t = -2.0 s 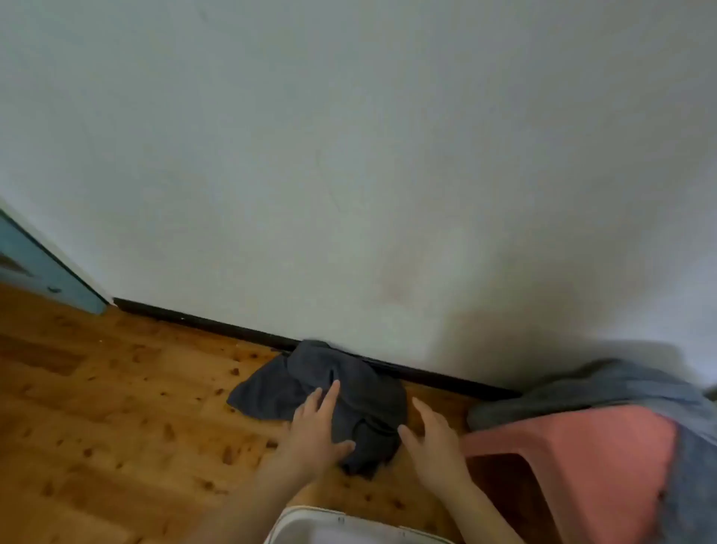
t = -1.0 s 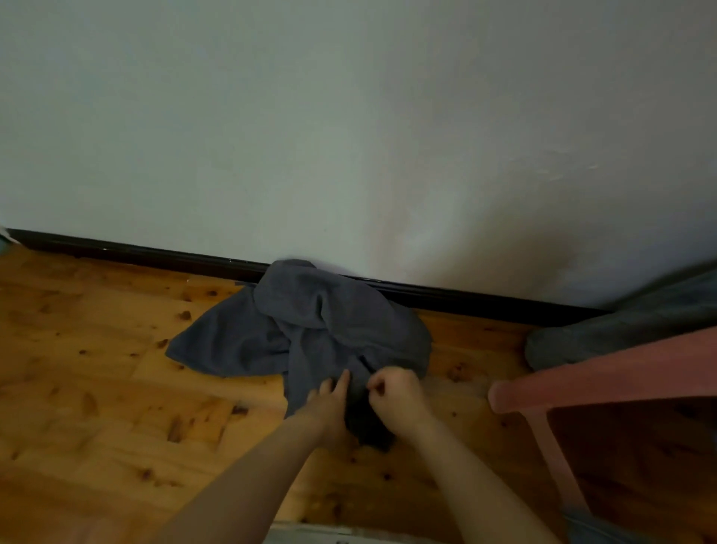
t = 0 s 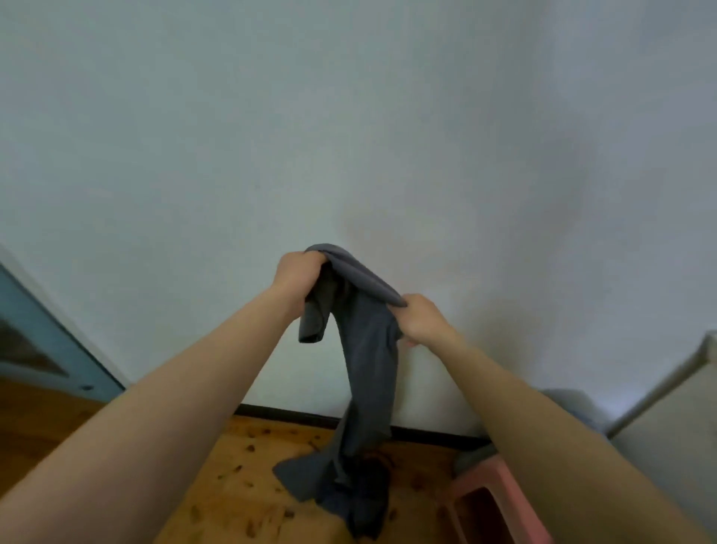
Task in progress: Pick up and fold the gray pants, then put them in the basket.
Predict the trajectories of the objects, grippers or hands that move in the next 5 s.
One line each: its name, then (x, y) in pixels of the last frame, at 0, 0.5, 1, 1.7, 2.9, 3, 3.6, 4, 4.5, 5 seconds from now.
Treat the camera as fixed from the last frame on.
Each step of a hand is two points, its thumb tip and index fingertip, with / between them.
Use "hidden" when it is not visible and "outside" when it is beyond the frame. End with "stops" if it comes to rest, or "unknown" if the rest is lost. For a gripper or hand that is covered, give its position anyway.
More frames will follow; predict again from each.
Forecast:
gray pants: (364, 387) (373, 321) (402, 405) (435, 362) (412, 342) (412, 335) (440, 369) (445, 382) (432, 356) (420, 334)
left hand: (321, 261)/(325, 260) (362, 272)/(320, 221) (385, 144)/(388, 140) (429, 243)/(376, 176) (322, 195)/(330, 190) (283, 200)/(298, 196) (273, 239)/(342, 192) (320, 122)/(311, 160) (462, 17)/(456, 36) outside
right hand: (388, 301)/(386, 318) (351, 51)/(328, 37) (400, 371)/(425, 302) (446, 1)/(422, 9) outside outside outside/(700, 23) (683, 110)/(654, 137) (450, 1)/(448, 32) outside

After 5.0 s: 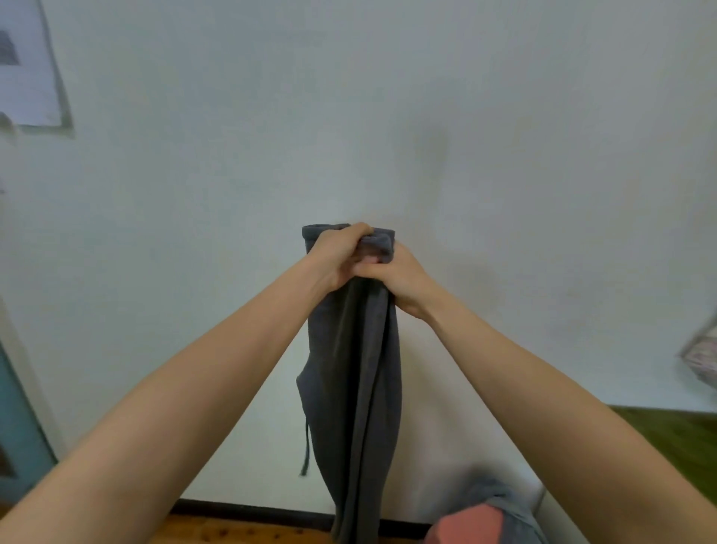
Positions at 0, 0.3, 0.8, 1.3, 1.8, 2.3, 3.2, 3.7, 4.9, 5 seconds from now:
gray pants: (353, 387) (365, 371) (361, 374) (348, 389) (352, 400) (370, 415) (359, 427) (356, 416) (362, 433) (356, 432)
left hand: (373, 229)/(375, 235) (338, 220)/(318, 232) (356, 229)/(344, 245) (342, 244)/(330, 250) (354, 322)/(353, 285) (369, 324)/(382, 326) (343, 376)/(354, 345) (381, 333)/(387, 335) (363, 380)/(384, 353) (361, 383)/(383, 358)
right hand: (351, 269)/(347, 247) (397, 226)/(385, 219) (420, 234)/(437, 235) (398, 306)/(393, 293) (391, 279)/(381, 285) (378, 356)/(373, 299) (384, 368)/(373, 356) (392, 383)/(382, 302) (389, 389)/(376, 318) (385, 371)/(380, 307)

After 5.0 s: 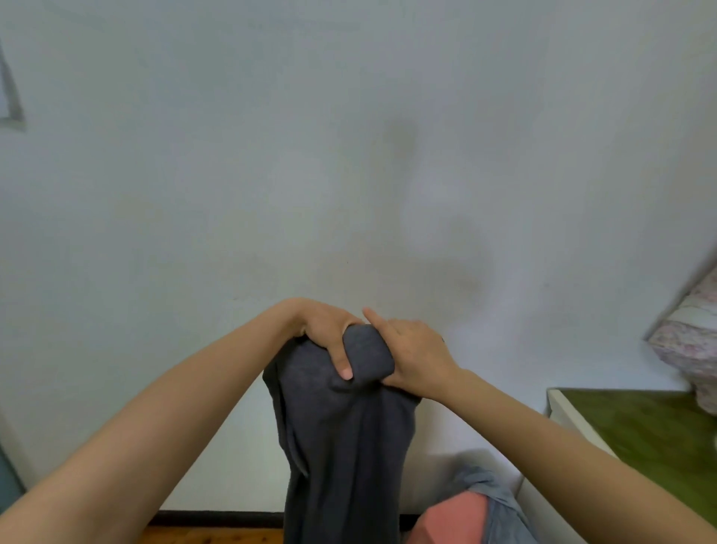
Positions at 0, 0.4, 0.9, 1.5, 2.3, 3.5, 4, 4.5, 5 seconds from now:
gray pants: (345, 432) (361, 425) (361, 429) (374, 424) (367, 432) (374, 430) (371, 425) (362, 410) (380, 424)
left hand: (349, 382)/(370, 356) (348, 378)/(385, 315) (349, 347)/(358, 332) (359, 392)/(383, 314) (352, 369)/(368, 358) (376, 417)/(379, 357) (358, 397)/(365, 360) (368, 400)/(371, 352) (356, 371)/(365, 349)
right hand: (372, 369)/(365, 305) (379, 372)/(371, 352) (364, 386)/(368, 326) (377, 369)/(381, 349) (388, 379)/(388, 348) (387, 393)/(375, 358) (378, 401)/(362, 338) (385, 378)/(370, 334) (386, 396)/(372, 359)

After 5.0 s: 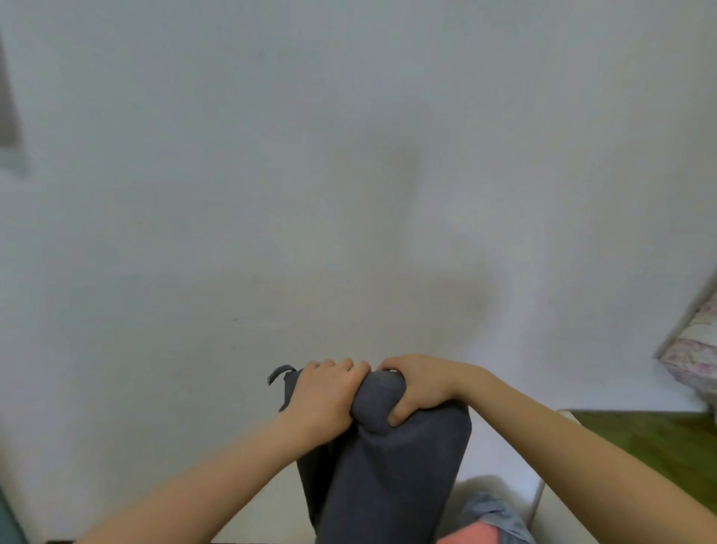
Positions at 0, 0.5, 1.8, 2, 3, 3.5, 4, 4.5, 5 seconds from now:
gray pants: (381, 454) (367, 462) (372, 418) (389, 420) (381, 386) (382, 434) (365, 508) outside outside
left hand: (356, 396)/(365, 373) (362, 433)/(370, 391) (370, 386)/(378, 338) (349, 417)/(380, 333) (368, 384)/(367, 358) (338, 454)/(355, 405) (310, 530)/(328, 494) outside outside
right hand: (387, 423)/(372, 383) (385, 424)/(383, 389) (393, 385)/(390, 357) (402, 380)/(395, 364) (401, 407)/(400, 351) (408, 443)/(406, 412) outside/(409, 523) outside outside

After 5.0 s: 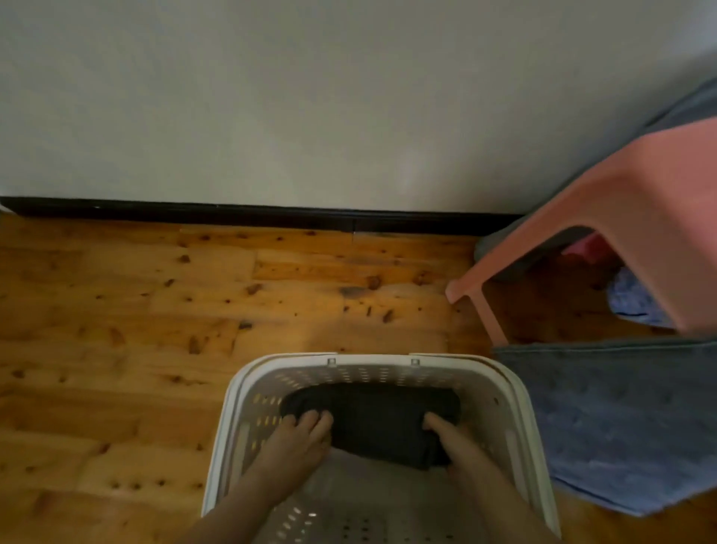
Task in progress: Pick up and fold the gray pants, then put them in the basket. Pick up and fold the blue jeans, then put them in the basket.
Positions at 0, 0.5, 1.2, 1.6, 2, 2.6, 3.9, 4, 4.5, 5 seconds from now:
gray pants: (374, 421) (368, 422) (432, 409) (432, 409) (432, 409) hidden hidden hidden hidden hidden
blue jeans: (633, 409) (633, 409) (633, 409) outside outside hidden hidden hidden hidden hidden
left hand: (309, 449)/(320, 439) (323, 452)/(341, 417) (507, 164)/(475, 73) outside/(710, 31) unknown
right hand: (421, 422)/(425, 417) (405, 416)/(429, 389) (592, 215)/(611, 186) outside unknown

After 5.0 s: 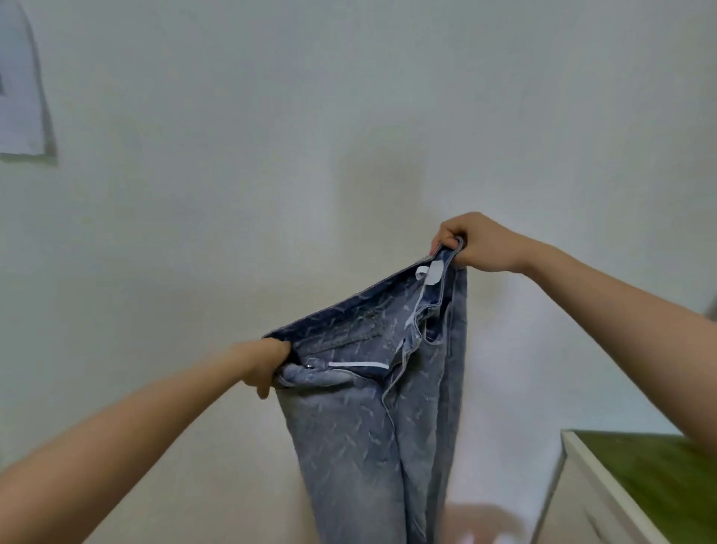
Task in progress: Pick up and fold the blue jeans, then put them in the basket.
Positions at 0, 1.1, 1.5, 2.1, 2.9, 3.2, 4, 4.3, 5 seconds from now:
blue jeans: (381, 409) (352, 411) (365, 417) (356, 393) (362, 419) (362, 430) (392, 444) (376, 442) (364, 447)
left hand: (269, 400)/(281, 361) (288, 293)/(286, 305) (364, 287)/(364, 284) (327, 253)/(302, 259) (374, 289)/(378, 305) (364, 312)/(361, 329) (372, 387)/(369, 338) (369, 372)/(371, 341) (376, 425)/(361, 315)
right hand: (457, 255)/(462, 247) (417, 278)/(420, 289) (366, 276)/(369, 268) (388, 240)/(385, 223) (390, 349)/(382, 282) (384, 359)/(363, 323) (387, 349)/(379, 328) (385, 421)/(383, 324) (379, 376)/(363, 346)

